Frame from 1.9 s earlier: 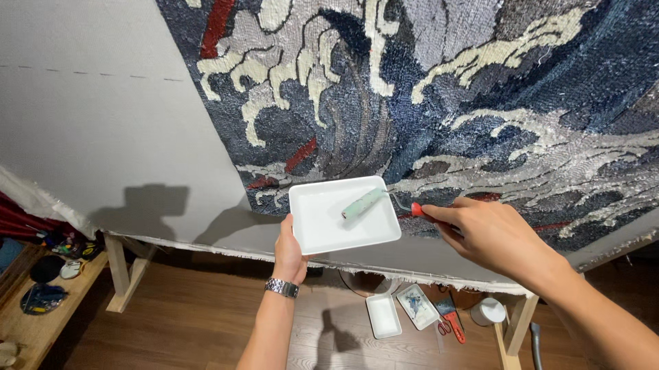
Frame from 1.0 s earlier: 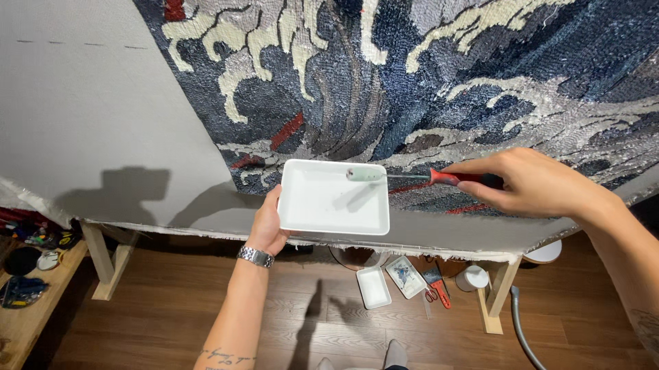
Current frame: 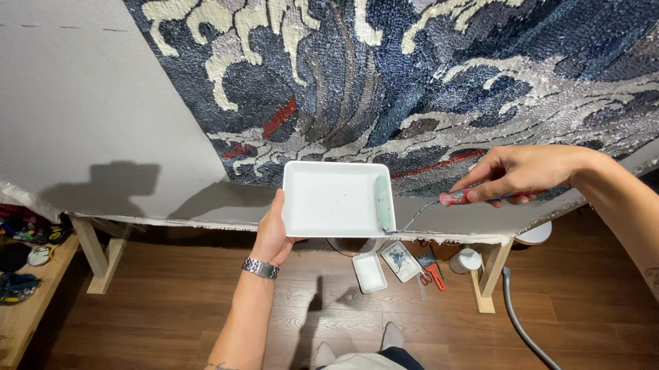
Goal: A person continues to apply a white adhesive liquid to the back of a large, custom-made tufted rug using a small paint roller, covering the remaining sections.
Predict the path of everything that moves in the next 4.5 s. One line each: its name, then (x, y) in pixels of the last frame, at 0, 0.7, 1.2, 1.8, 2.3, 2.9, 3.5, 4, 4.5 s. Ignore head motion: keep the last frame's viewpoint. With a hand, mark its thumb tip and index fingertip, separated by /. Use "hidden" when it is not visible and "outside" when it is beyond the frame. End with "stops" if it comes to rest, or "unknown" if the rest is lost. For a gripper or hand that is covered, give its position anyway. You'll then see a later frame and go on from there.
white plastic tray: (338, 199) (355, 207) (340, 205) (353, 205) (354, 206) (363, 209) (369, 209) (347, 206) (351, 205)
small red-handled paint roller: (432, 201) (409, 209) (431, 208) (418, 205) (412, 206) (407, 208) (397, 205) (426, 207) (431, 205)
left hand: (280, 191)/(301, 200) (298, 194)/(317, 201) (282, 195)/(301, 200) (296, 193)/(315, 199) (298, 195)/(318, 201) (305, 195)/(326, 200) (311, 196)/(331, 199) (288, 197)/(309, 200) (294, 196)/(311, 201)
right hand: (472, 200)/(447, 202) (444, 208)/(417, 209) (467, 207)/(441, 210) (451, 205)/(430, 208) (449, 204)/(431, 207) (441, 207)/(423, 208) (427, 206)/(405, 208) (462, 207)/(436, 209) (475, 221)/(452, 215)

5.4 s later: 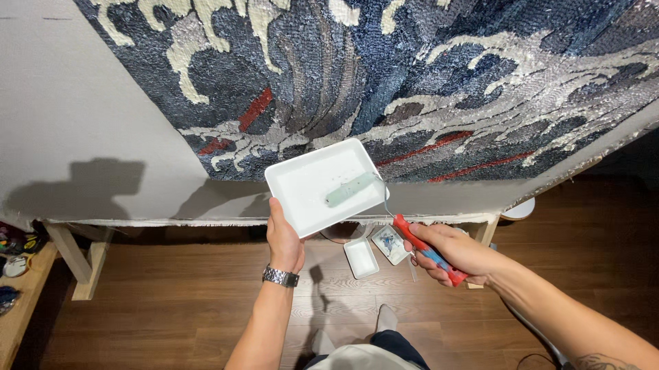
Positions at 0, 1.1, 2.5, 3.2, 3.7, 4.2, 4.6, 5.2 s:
white plastic tray: (325, 187) (327, 185) (338, 162) (303, 167) (294, 165) (291, 163) (286, 170) (260, 182)
small red-handled paint roller: (391, 213) (386, 215) (408, 7) outside (372, 21) outside outside (345, 31)
left hand: (273, 198)/(293, 196) (278, 198)/(294, 194) (276, 158)/(305, 156) (235, 168)/(270, 160) (225, 165)/(260, 158) (217, 166)/(259, 160) (207, 172)/(252, 166) (178, 188)/(231, 179)
right hand: (408, 223)/(408, 254) (402, 230)/(403, 254) (424, 44)/(439, 59) (369, 11)/(380, 38) (374, 59)/(381, 80) (351, 33)/(360, 54) (345, 25)/(356, 47) (351, 69)/(359, 87)

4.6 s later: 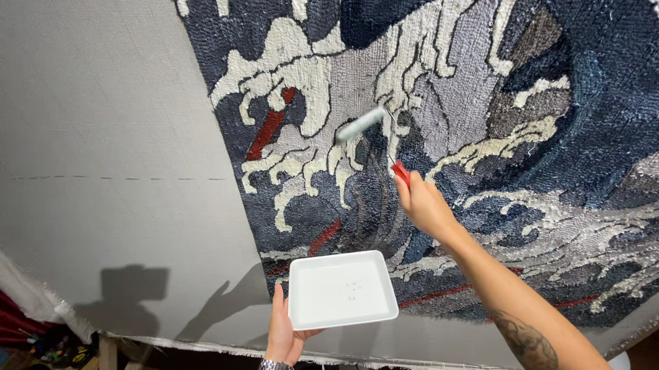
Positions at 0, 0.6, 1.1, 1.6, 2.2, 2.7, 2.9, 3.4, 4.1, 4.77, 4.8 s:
white plastic tray: (342, 290) (319, 299) (325, 300) (331, 302) (296, 318) (309, 304) (302, 300) (293, 293) (271, 291) (254, 298) (254, 299)
small red-handled paint roller: (390, 156) (396, 182) (374, 154) (411, 202) (409, 216) (368, 175) (398, 203) (335, 163) (313, 149) (304, 153) (307, 161)
left hand: (275, 286)/(312, 285) (251, 298)/(294, 294) (257, 303)/(296, 300) (263, 305)/(301, 301) (225, 334)/(266, 320) (239, 317)/(280, 308) (232, 310)/(273, 301) (224, 298)/(267, 294) (200, 294)/(245, 291) (184, 301)/(229, 298) (182, 302)/(228, 299)
right hand: (398, 179)/(405, 193) (401, 208)/(408, 221) (386, 177)/(397, 189) (418, 225)/(425, 238) (415, 240)/(425, 251) (380, 199)/(391, 206) (408, 228)/(420, 238) (345, 187)/(360, 193) (316, 174)/(330, 185) (306, 179)/(314, 194) (308, 184)/(316, 199)

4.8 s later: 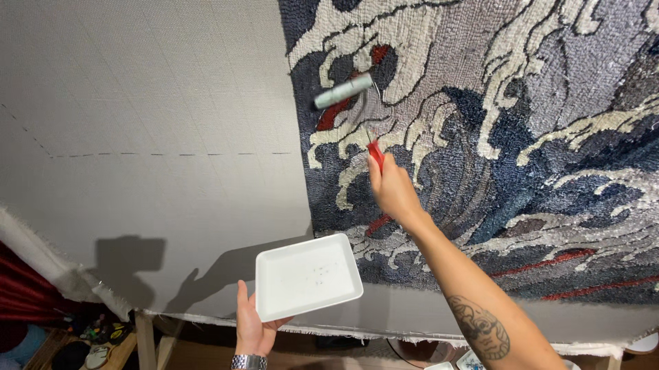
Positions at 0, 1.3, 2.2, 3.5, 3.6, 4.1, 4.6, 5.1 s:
white plastic tray: (308, 277) (286, 279) (325, 276) (371, 303) (371, 305) (367, 300) (346, 295) (361, 298)
small red-handled paint roller: (367, 133) (352, 113) (376, 253) (371, 278) (373, 281) (389, 277) (419, 276) (408, 273)
left hand: (239, 282)/(281, 278) (218, 287)/(259, 280) (271, 281)/(297, 280) (314, 282)/(337, 290) (316, 285)/(337, 292) (310, 283)/(329, 289) (288, 283)/(311, 291) (305, 278)/(319, 294)
right hand: (370, 159)/(375, 174) (347, 136)/(343, 155) (404, 274)/(409, 277) (403, 285)/(389, 274) (404, 286)/(392, 276) (424, 282)/(410, 272) (456, 283)/(443, 285) (444, 281)/(422, 279)

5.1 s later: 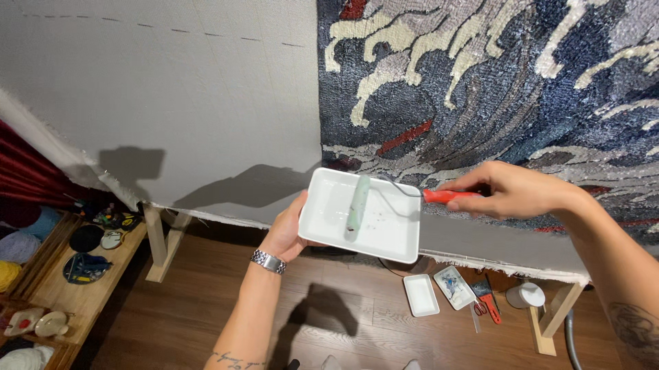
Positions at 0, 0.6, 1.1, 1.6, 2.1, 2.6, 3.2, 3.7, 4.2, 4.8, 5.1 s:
white plastic tray: (361, 215) (354, 214) (356, 216) (364, 217) (351, 204) (338, 197) (361, 207) (351, 199) (353, 202) (361, 204) (356, 197)
small red-handled paint roller: (414, 195) (423, 207) (420, 211) (416, 208) (394, 209) (378, 225) (378, 206) (382, 216) (384, 220) (390, 212) (405, 208)
left hand: (307, 191)/(320, 207) (298, 194)/(316, 205) (300, 196)/(318, 206) (305, 197)/(323, 206) (301, 208)/(319, 207) (295, 209)/(305, 202) (315, 216)/(329, 212) (305, 212)/(318, 206) (306, 209)/(322, 206) (313, 209)/(328, 210) (306, 200)/(324, 203)
right hand: (450, 206)/(427, 202) (461, 219)/(438, 208) (456, 223)/(434, 215) (449, 220)/(434, 211) (426, 232)/(415, 209) (405, 259)/(387, 234) (400, 239)/(388, 219) (408, 251)/(393, 224) (405, 258)/(393, 232) (410, 248)/(400, 226) (434, 239)/(418, 215)

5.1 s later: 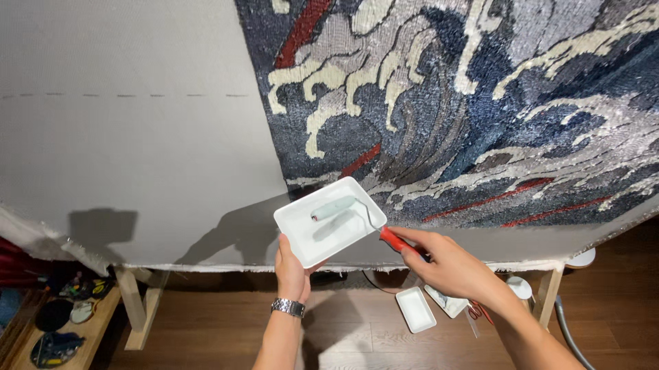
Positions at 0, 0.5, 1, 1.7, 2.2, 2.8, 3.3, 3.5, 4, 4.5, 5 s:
white plastic tray: (329, 221) (340, 198) (314, 184) (306, 191) (307, 197) (290, 208) (265, 214) (258, 217) (250, 216) (250, 220) (243, 223)
small red-handled paint roller: (373, 225) (380, 92) (382, 94) (368, 92) (334, 77) (368, 119) (343, 138) (338, 147) (331, 58) (327, 122) (322, 140)
left hand: (281, 232)/(300, 233) (285, 203)/(303, 202) (258, 192)/(278, 188) (248, 199)/(268, 195) (249, 205)/(270, 199) (233, 218)/(254, 213) (206, 228)/(228, 221) (200, 231)/(222, 223) (193, 232)/(215, 221) (192, 233)/(215, 225) (184, 239)/(207, 227)
right hand: (404, 250)/(387, 229) (403, 136)/(394, 116) (396, 134)/(389, 115) (385, 129)/(380, 106) (358, 109)/(353, 102) (379, 156)/(380, 134) (345, 169)/(340, 155) (337, 178)/(341, 161) (324, 100)/(331, 74) (326, 154)/(333, 136) (321, 171)/(329, 154)

